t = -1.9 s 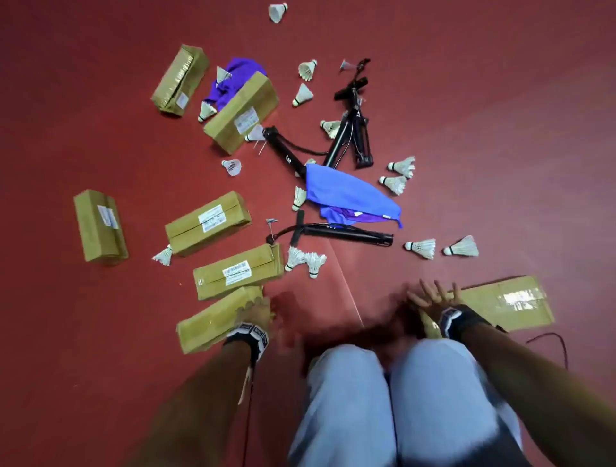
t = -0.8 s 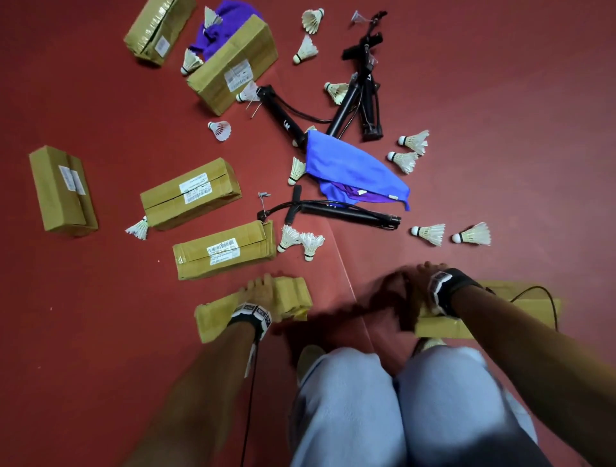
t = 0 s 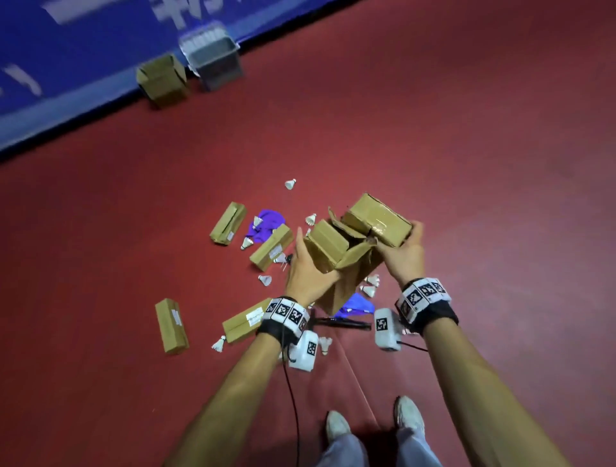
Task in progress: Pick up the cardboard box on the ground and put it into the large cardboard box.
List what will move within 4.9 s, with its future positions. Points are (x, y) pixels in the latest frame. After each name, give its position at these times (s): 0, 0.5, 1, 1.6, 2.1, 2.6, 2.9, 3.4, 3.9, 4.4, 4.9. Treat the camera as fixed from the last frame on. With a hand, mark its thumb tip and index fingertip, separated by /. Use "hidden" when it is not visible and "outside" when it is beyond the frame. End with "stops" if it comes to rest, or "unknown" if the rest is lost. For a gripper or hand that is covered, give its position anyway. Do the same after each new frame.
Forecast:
long cardboard box with torn open flaps: (335, 262) (376, 178) (477, 61) outside outside outside outside outside outside outside outside
long taped cardboard box: (377, 223) (432, 140) outside outside outside outside outside outside outside outside outside
left hand: (344, 269)/(299, 227) (383, 230)/(348, 152) (498, 82)/(447, 26) outside outside outside outside outside outside outside outside
right hand: (371, 242)/(399, 226) (422, 168)/(463, 153) (521, 19)/outside outside outside outside outside outside outside outside outside

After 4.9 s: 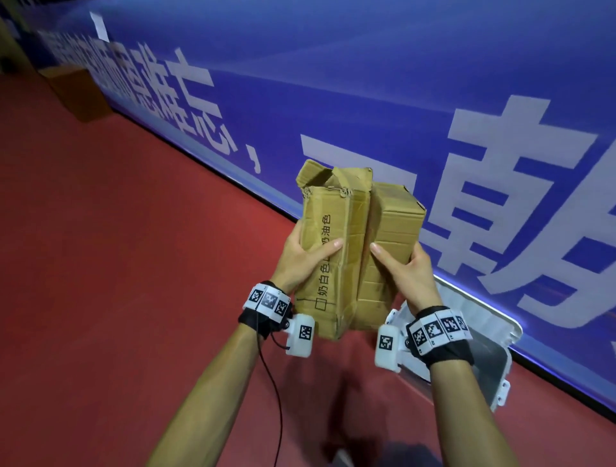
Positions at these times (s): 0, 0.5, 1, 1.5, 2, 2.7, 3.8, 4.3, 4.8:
long cardboard box with torn open flaps: (330, 254) (341, 201) (338, 169) (338, 196) (340, 246) (346, 252) (342, 265) (338, 267) (336, 269)
long taped cardboard box: (387, 255) (370, 195) (363, 172) (367, 200) (357, 255) (354, 275) (348, 276) (345, 281) (346, 281)
left hand: (339, 245)/(325, 224) (361, 191)/(343, 172) (349, 165)/(336, 153) (345, 197)/(347, 190) (341, 249)/(345, 239) (352, 252)/(352, 248) (338, 262)/(340, 258) (338, 270)/(337, 271) (341, 259)/(344, 259)
right hand: (374, 246)/(387, 232) (360, 179)/(369, 176) (364, 157)/(368, 161) (365, 195)/(373, 194) (352, 250)/(363, 251) (357, 265)/(360, 271) (347, 270)/(357, 272) (343, 280)/(354, 281) (356, 268)/(359, 270)

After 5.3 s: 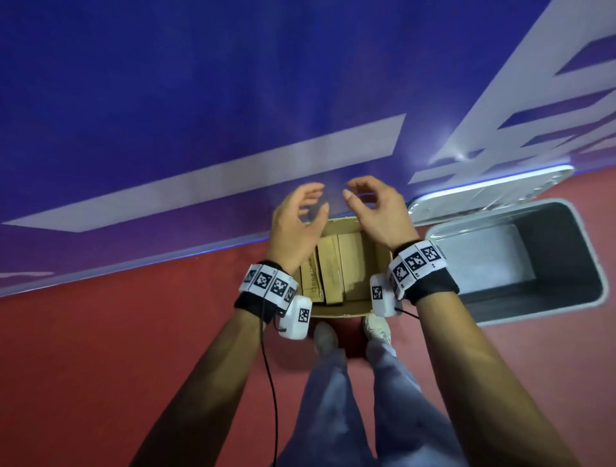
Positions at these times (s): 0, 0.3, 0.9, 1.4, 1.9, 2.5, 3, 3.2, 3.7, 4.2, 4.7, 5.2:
left hand: (325, 206)/(321, 189) (338, 147)/(331, 98) outside unknown
right hand: (346, 193)/(348, 189) (418, 152)/(424, 142) outside unknown

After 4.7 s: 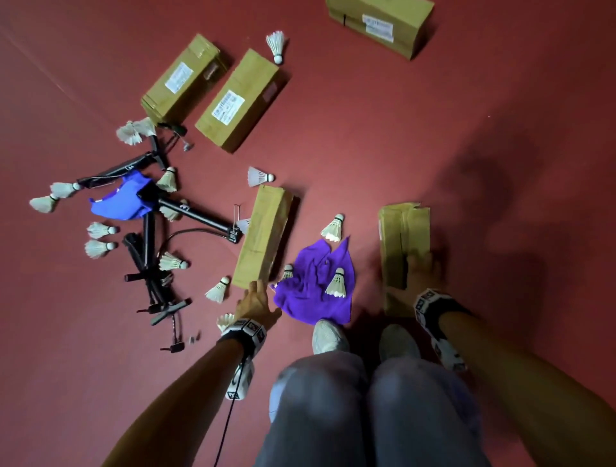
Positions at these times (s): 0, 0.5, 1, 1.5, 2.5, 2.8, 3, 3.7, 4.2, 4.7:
long closed cardboard box with label: (263, 237) (263, 232) (302, 205) hidden hidden hidden hidden hidden hidden hidden
long cardboard box with split seam and barcode: (405, 255) (403, 256) (446, 228) hidden hidden hidden hidden hidden hidden hidden
left hand: (282, 311)/(262, 282) (271, 261)/(246, 257) (290, 276)/(253, 235) unknown
right hand: (386, 290)/(413, 253) (381, 267)/(415, 245) (417, 262)/(492, 203) unknown

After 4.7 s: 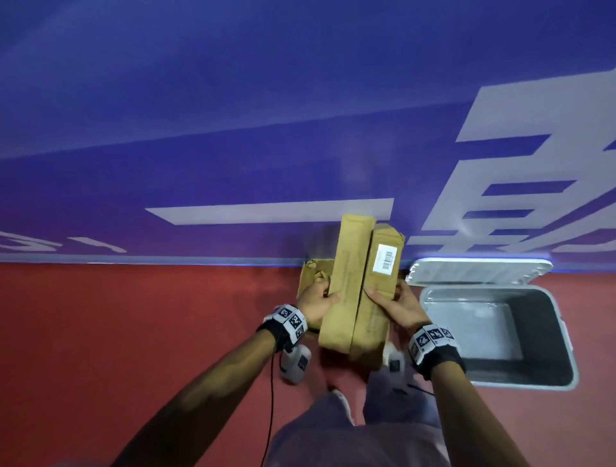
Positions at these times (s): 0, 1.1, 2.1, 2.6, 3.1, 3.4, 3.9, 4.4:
long closed cardboard box with label: (346, 283) (352, 302) (346, 303) (349, 305) (346, 304) (346, 305) (338, 305) (338, 305)
long cardboard box with split seam and barcode: (377, 292) (370, 310) (361, 302) (362, 303) (361, 301) (361, 305) (357, 310) (357, 310)
left hand: (347, 296)/(341, 291) (345, 302)/(343, 291) (343, 304)/(339, 294) (340, 313)/(341, 306) (335, 311)/(342, 312) (332, 314)/(339, 313) (343, 298)/(349, 288) (360, 250)/(364, 230)
right hand: (365, 290)/(381, 281) (355, 305)/(372, 304) (350, 298)/(369, 296) (356, 305)/(367, 306) (352, 306)/(358, 306) (351, 309)/(367, 312) (357, 294)/(362, 290) (376, 251)/(389, 241)

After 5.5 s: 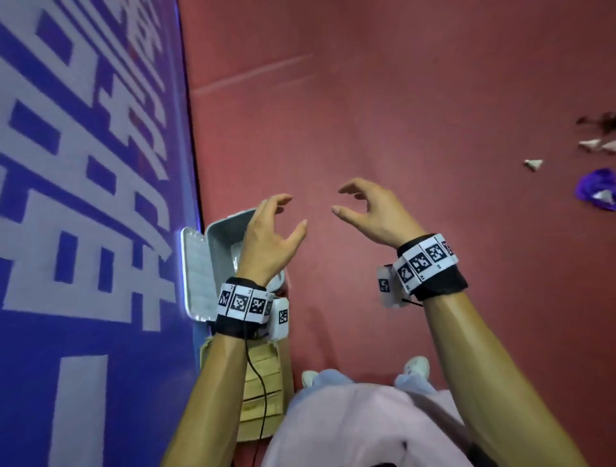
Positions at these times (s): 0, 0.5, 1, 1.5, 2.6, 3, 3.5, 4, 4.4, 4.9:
left hand: (305, 223)/(293, 201) (581, 169)/(572, 140) outside outside outside outside outside outside outside outside
right hand: (333, 209)/(338, 194) outside outside outside outside outside outside outside outside outside

